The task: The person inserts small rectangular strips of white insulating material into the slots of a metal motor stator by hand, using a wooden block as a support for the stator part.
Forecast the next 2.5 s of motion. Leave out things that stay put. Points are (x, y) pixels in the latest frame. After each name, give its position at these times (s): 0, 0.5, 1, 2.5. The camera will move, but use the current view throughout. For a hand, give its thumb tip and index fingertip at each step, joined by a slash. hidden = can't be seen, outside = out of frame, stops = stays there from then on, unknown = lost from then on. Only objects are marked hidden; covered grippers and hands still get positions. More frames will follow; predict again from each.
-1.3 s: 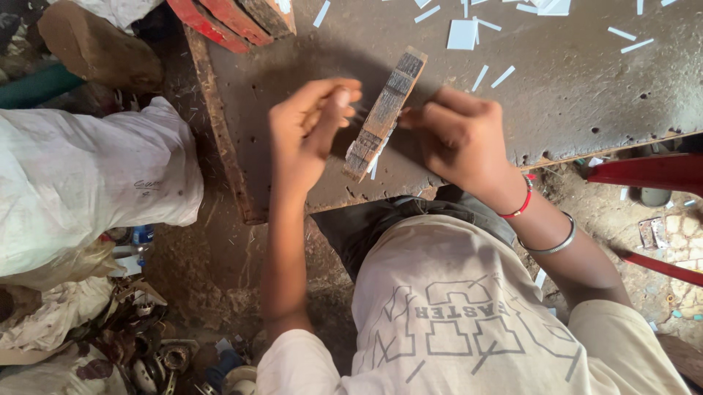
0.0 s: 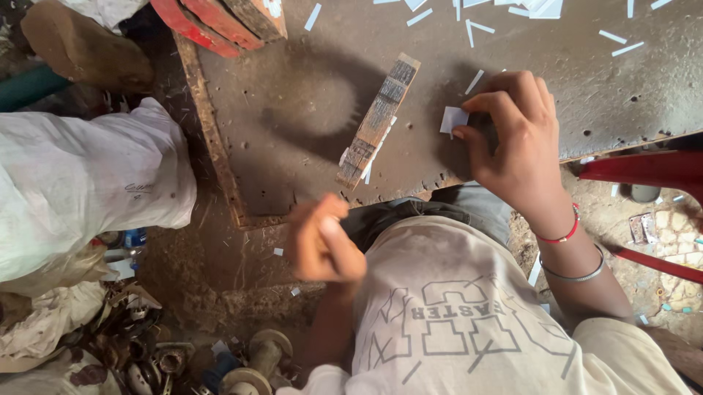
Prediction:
white square insulation piece: (454, 120) (424, 200) (418, 193) hidden
left hand: (327, 216)/(330, 197) (414, 207)/(419, 188) (413, 203)/(410, 182) (337, 146)/(350, 106)
right hand: (462, 129)/(472, 109) (435, 198)/(437, 188) (436, 197)/(435, 190) (393, 148)/(387, 144)

